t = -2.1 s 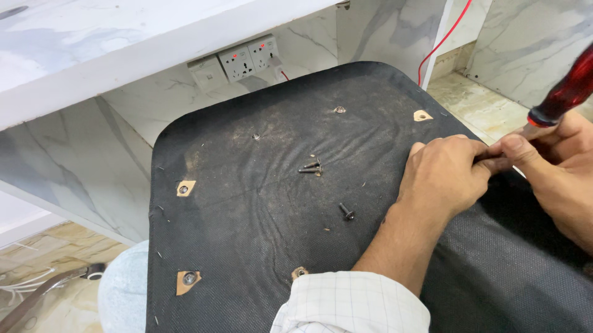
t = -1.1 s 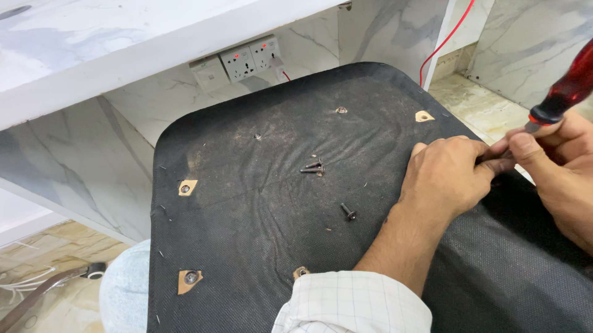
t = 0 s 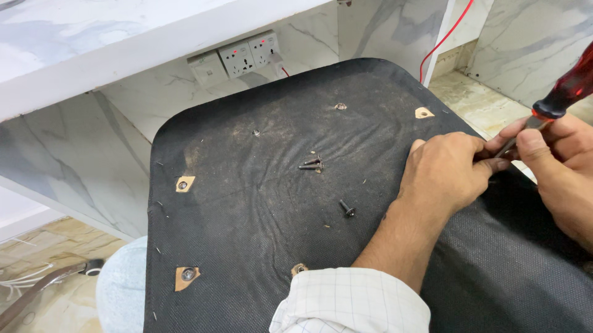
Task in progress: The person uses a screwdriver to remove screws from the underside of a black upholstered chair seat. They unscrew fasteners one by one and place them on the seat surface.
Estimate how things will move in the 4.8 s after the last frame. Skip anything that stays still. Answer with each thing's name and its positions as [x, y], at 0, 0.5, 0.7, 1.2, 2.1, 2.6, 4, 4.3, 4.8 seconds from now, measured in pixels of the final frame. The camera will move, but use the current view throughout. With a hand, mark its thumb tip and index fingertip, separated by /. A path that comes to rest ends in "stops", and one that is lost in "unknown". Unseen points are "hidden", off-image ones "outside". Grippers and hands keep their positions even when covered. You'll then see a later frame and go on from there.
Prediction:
red and black handled screwdriver: [552, 105] [552, 100] [544, 99] [544, 104] [535, 111] [541, 116] [548, 108] [544, 113] [543, 113]
left hand: [507, 162]/[492, 157] [507, 162]/[486, 160] [504, 163]/[484, 157] [500, 160]/[486, 154] [488, 163]/[487, 151] [499, 161]/[490, 155] [496, 161]/[487, 157] [505, 164]/[490, 161] [504, 164]/[485, 158]
right hand: [524, 127]/[505, 131] [536, 122]/[503, 126] [531, 128]/[498, 125] [508, 134]/[504, 133] [505, 138]/[501, 136] [506, 140]/[508, 140] [521, 131]/[507, 132] [512, 134]/[512, 134] [513, 136]/[502, 137]

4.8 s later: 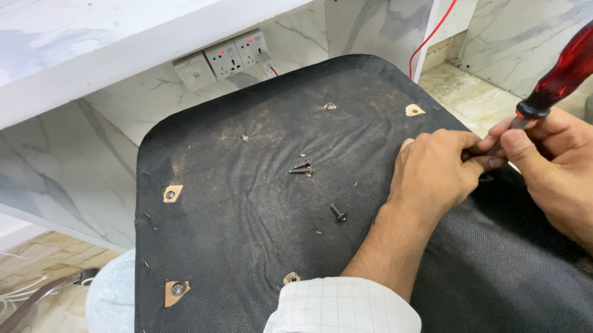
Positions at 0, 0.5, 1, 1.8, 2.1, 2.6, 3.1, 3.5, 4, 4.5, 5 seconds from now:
red and black handled screwdriver: [536, 105] [536, 107] [541, 112] [523, 105] [535, 109] [530, 105] [531, 102] stops
left hand: [498, 159]/[479, 153] [498, 157]/[481, 148] [501, 159]/[484, 152] [493, 154]/[481, 140] [501, 154]/[485, 148] [497, 156]/[479, 147] [505, 154]/[478, 148] [504, 154]/[476, 149] [497, 154]/[478, 149] stops

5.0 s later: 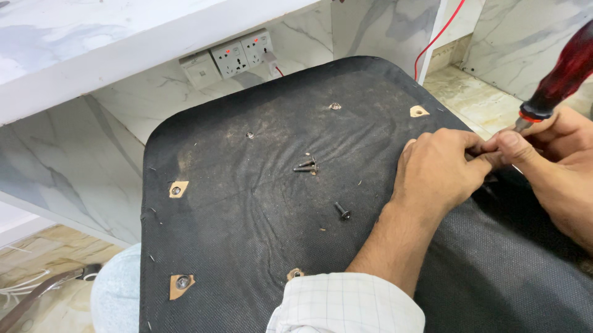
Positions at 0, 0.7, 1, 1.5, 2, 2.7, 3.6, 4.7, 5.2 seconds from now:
red and black handled screwdriver: [539, 106] [536, 103] [546, 110] [538, 107] [536, 107] [529, 102] stops
right hand: [505, 131]/[504, 129] [510, 134]/[505, 132] [510, 130]/[505, 129] [509, 134]/[500, 132] [515, 129]/[495, 134] [510, 134]/[493, 134] [509, 132]/[491, 131] [519, 128]/[497, 129] [522, 131]/[498, 132]

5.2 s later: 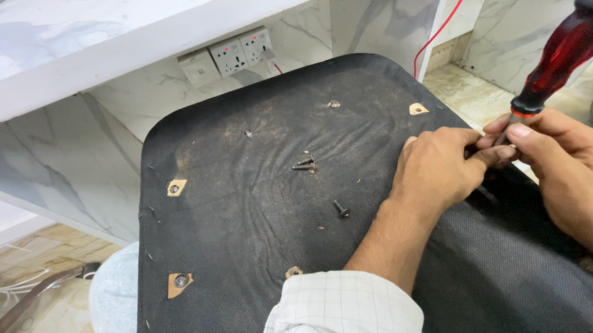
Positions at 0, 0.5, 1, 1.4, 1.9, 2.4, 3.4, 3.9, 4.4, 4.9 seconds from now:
red and black handled screwdriver: [529, 100] [531, 100] [532, 102] [528, 100] [522, 100] [533, 100] [533, 104] [545, 109] [553, 104] [537, 104]
left hand: [514, 149]/[486, 153] [500, 151]/[483, 147] [502, 151]/[483, 144] [501, 149]/[483, 147] [499, 152]/[483, 144] [502, 152]/[479, 152] stops
right hand: [521, 130]/[497, 130] [508, 131]/[495, 131] [518, 121]/[494, 128] [507, 129]/[491, 134] [506, 130]/[491, 132] [511, 129]/[496, 127] [503, 137]/[494, 130] [500, 135]/[493, 135] [514, 124]/[501, 128] [509, 132]/[498, 130]

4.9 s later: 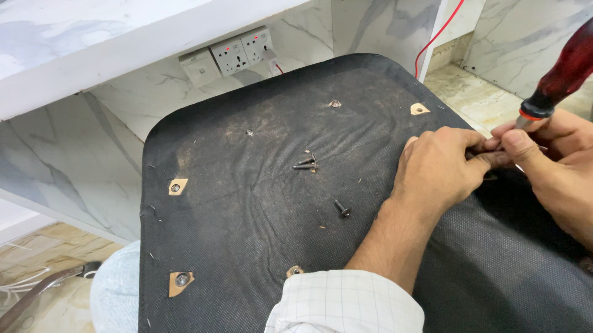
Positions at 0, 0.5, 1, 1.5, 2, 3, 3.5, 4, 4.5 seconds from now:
left hand: [506, 155]/[487, 146] [513, 155]/[490, 150] [514, 153]/[490, 146] [503, 153]/[488, 143] [501, 156]/[491, 146] [504, 153]/[491, 149] [508, 156]/[491, 156] [508, 153]/[488, 149] [515, 153]/[489, 162]

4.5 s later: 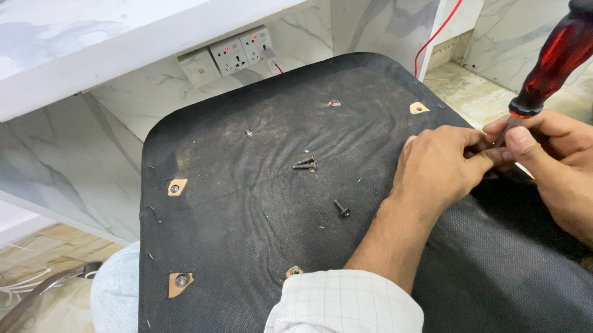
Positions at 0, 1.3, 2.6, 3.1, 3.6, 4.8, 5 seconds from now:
red and black handled screwdriver: [529, 102] [535, 98] [531, 101] [537, 105] [540, 109] [538, 107] [533, 103]
left hand: [513, 152]/[488, 160] [502, 155]/[492, 146] [516, 154]/[488, 157] [498, 152]/[486, 148] [499, 154]/[488, 149] [503, 153]/[489, 147] [505, 154]/[486, 145]

